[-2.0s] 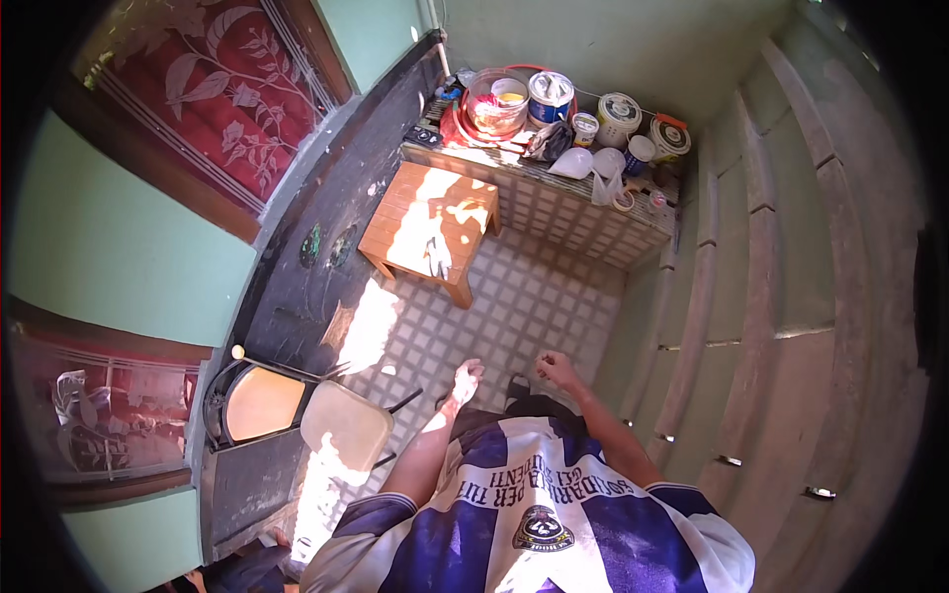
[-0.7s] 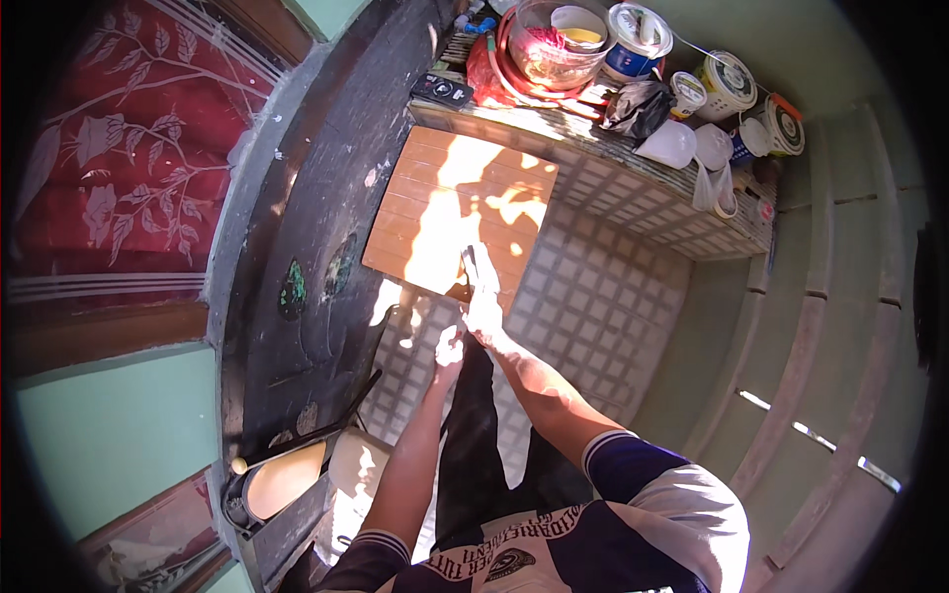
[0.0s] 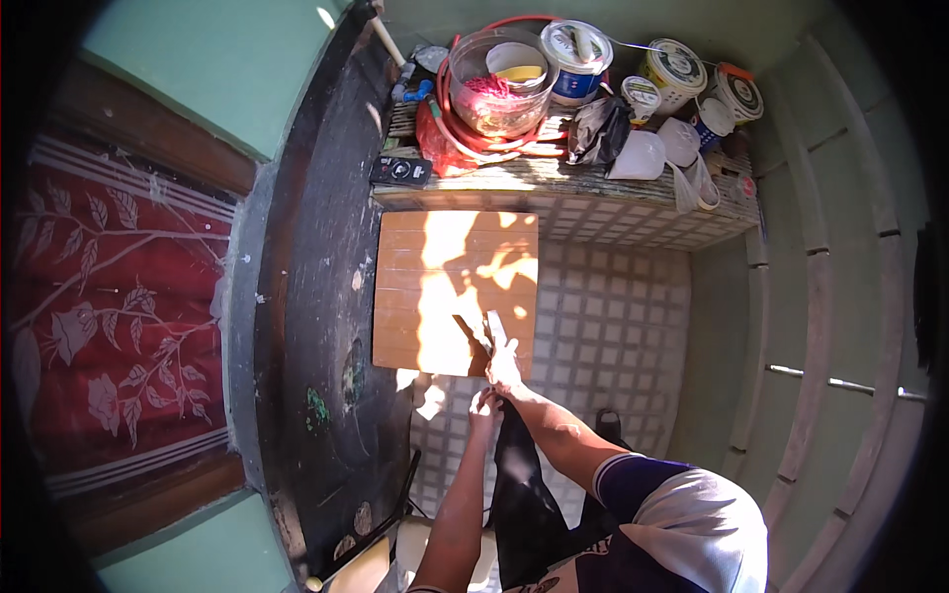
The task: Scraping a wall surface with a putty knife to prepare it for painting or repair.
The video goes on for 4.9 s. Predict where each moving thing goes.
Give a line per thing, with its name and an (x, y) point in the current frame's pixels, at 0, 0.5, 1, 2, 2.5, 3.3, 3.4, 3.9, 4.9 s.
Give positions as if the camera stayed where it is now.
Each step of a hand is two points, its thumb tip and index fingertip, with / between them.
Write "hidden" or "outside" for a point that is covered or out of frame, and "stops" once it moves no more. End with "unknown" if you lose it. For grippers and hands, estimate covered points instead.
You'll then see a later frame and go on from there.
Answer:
putty knife with dark handle: (495, 332) (513, 363) (830, 357) hidden hidden hidden hidden hidden hidden
flat plaster-covered scraper: hidden (488, 382) (647, 358) (857, 324) (834, 334) (898, 385) (899, 389) (885, 416) (892, 402)
left hand: (491, 397)/(489, 390) (491, 386)/(507, 379) (622, 370)/(615, 350) (835, 329)/(827, 315) (813, 341)/(801, 323) (863, 389)/(878, 375) (863, 397)/(878, 389) (849, 448)/(855, 452) (838, 352)/(857, 331)
right hand: (480, 360)/(487, 343) (512, 402)/(520, 381) (782, 374)/(772, 382) unknown

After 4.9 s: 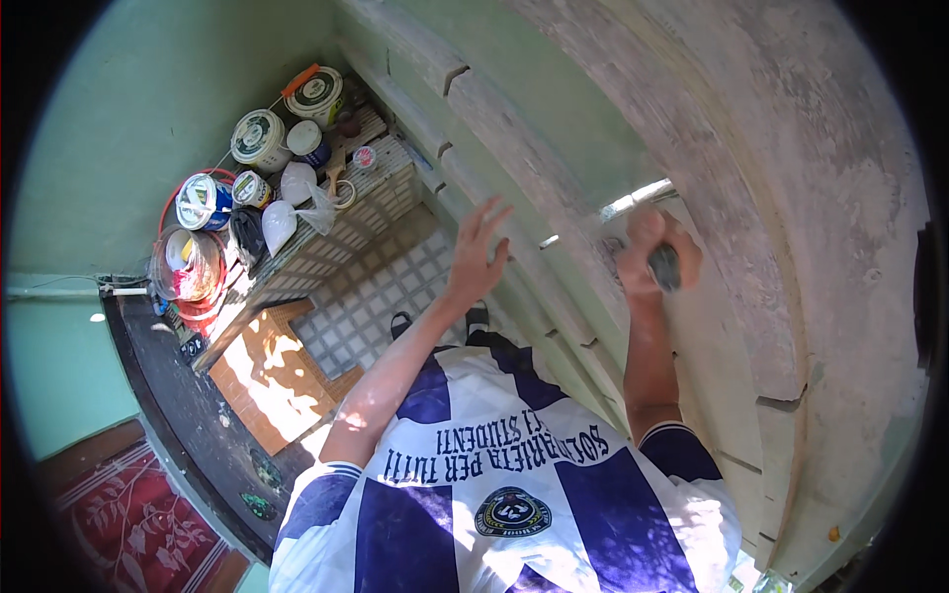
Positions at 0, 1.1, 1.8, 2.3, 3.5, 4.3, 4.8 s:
putty knife with dark handle: (657, 249) (652, 239) (653, 238) (661, 250) (657, 249) (647, 234) (632, 221)
left hand: (503, 244)/(509, 209) (472, 89)/(444, 105) stops

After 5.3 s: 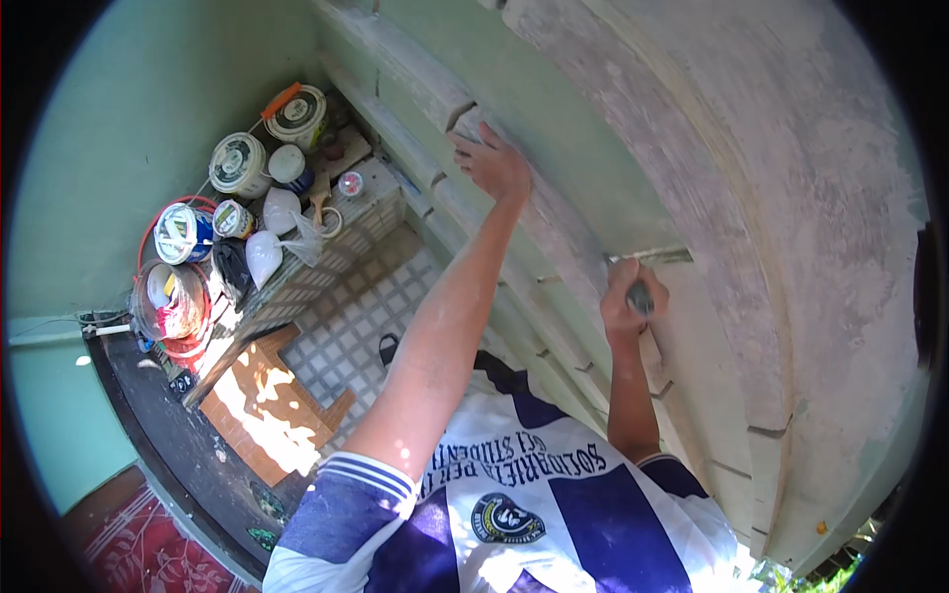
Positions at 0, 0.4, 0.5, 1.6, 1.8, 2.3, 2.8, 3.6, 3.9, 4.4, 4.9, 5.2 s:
putty knife with dark handle: (633, 289) (635, 281) (641, 304) (611, 401) (615, 375) (623, 337) (687, 324) (687, 322) (687, 306) (703, 306) (684, 293) (680, 305)
left hand: (479, 122)/(444, 135) (479, 122)/(445, 135) (478, 122)/(443, 136) (442, 158)/(424, 155) (432, 206)/(424, 194) (444, 216)/(457, 207) (466, 121)/(443, 140) (473, 123)/(442, 137) stops
right hand: (635, 260)/(627, 282) (633, 260)/(627, 276) (633, 264)/(627, 279) (593, 395)/(603, 392) (596, 372)/(616, 361) (608, 330)/(623, 328) (690, 298)/(702, 308) (695, 273)/(700, 296) (695, 278)/(700, 306) (716, 279)/(729, 306) (691, 262)/(701, 280) (681, 267)/(692, 286)

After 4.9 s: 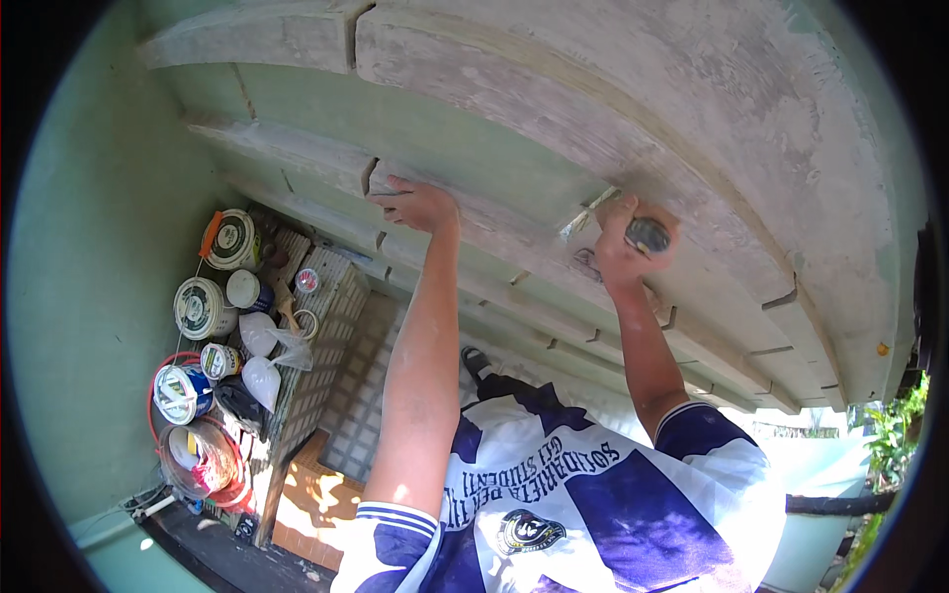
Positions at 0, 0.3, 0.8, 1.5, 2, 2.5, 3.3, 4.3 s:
putty knife with dark handle: (635, 230) (637, 242) (627, 240) (637, 234) (673, 293) (605, 262) (613, 243) (613, 269)
right hand: (627, 200)/(643, 211) (621, 210)/(639, 220) (618, 215)/(633, 223) (633, 208)/(649, 224) (650, 237)/(669, 256) (606, 232)/(609, 257) (602, 219)/(616, 227) (593, 231)/(612, 243)

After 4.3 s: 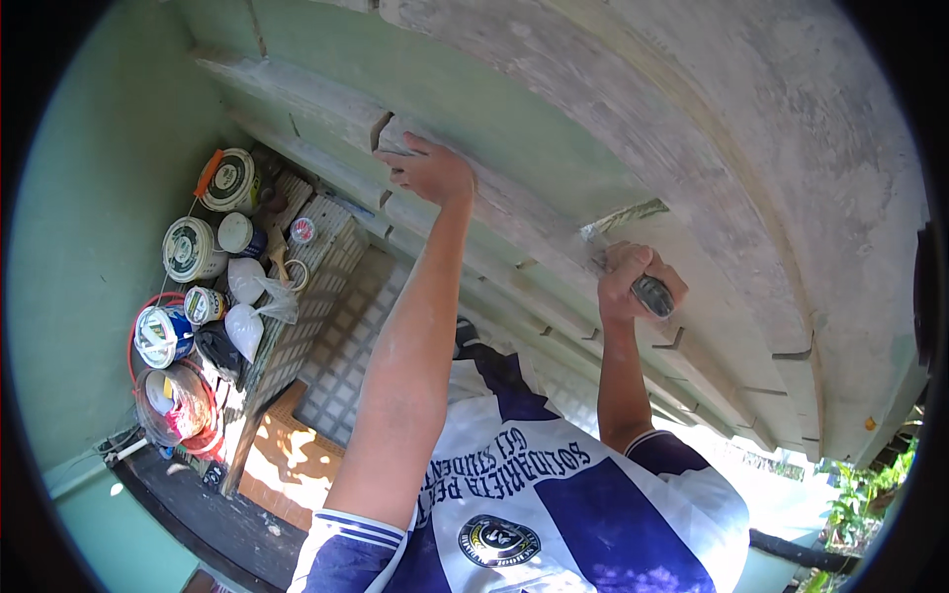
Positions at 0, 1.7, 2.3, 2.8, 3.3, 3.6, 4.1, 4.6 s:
putty knife with dark handle: (635, 282) (642, 279) (635, 274) (669, 284) (635, 351) (586, 372) (661, 227) (644, 195)
left hand: (404, 134)/(373, 159) (401, 133)/(371, 158) (401, 134)/(372, 158) (404, 133)/(373, 157) (428, 228)/(398, 217) (491, 313)/(480, 301) (498, 348)/(477, 337) (541, 298)/(505, 291)
right hand: (621, 234)/(639, 253) (630, 238)/(633, 270) (643, 244)/(643, 283) (676, 239)/(669, 273) (614, 334)/(626, 332) (565, 370)/(575, 361) (619, 200)/(628, 223) (607, 167)/(613, 186)

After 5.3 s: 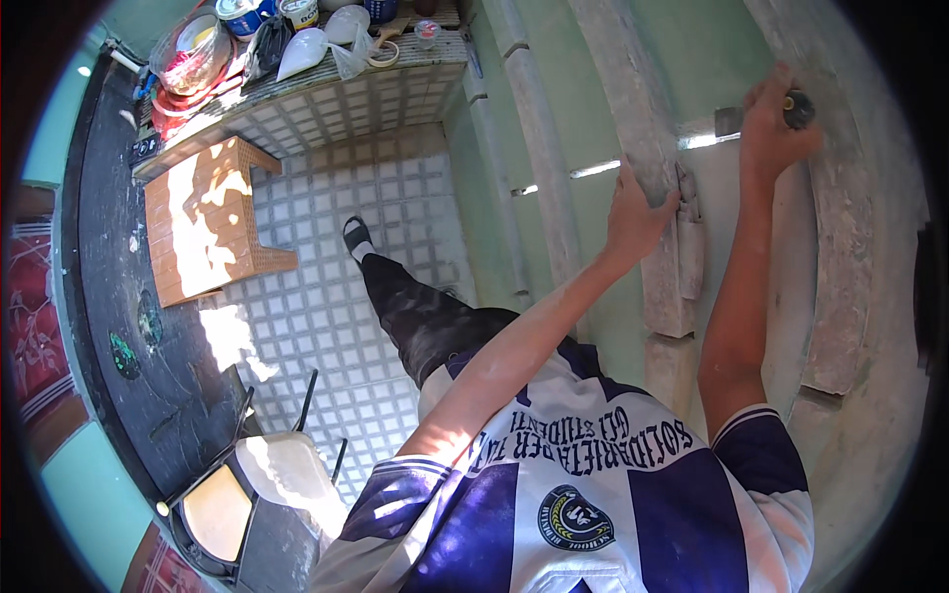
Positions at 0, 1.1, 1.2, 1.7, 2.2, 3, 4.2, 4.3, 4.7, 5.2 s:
putty knife with dark handle: (771, 114) (762, 145) (766, 152) (732, 163) (737, 145) (732, 171) (715, 155) (714, 151) (714, 146) (706, 144)
left hand: (674, 197)/(616, 156) (589, 166)/(545, 146) (559, 146)/(520, 131) (552, 28)/(520, 18) outside/(550, 7) outside stops
right hand: (778, 68)/(762, 82) (780, 117)/(763, 145) (781, 126)/(763, 156) (732, 136)/(725, 170) (732, 124)/(733, 162) (711, 132)/(720, 162) (700, 122)/(709, 157) (698, 122)/(707, 157) (698, 115)/(707, 150) (691, 111)/(695, 144)

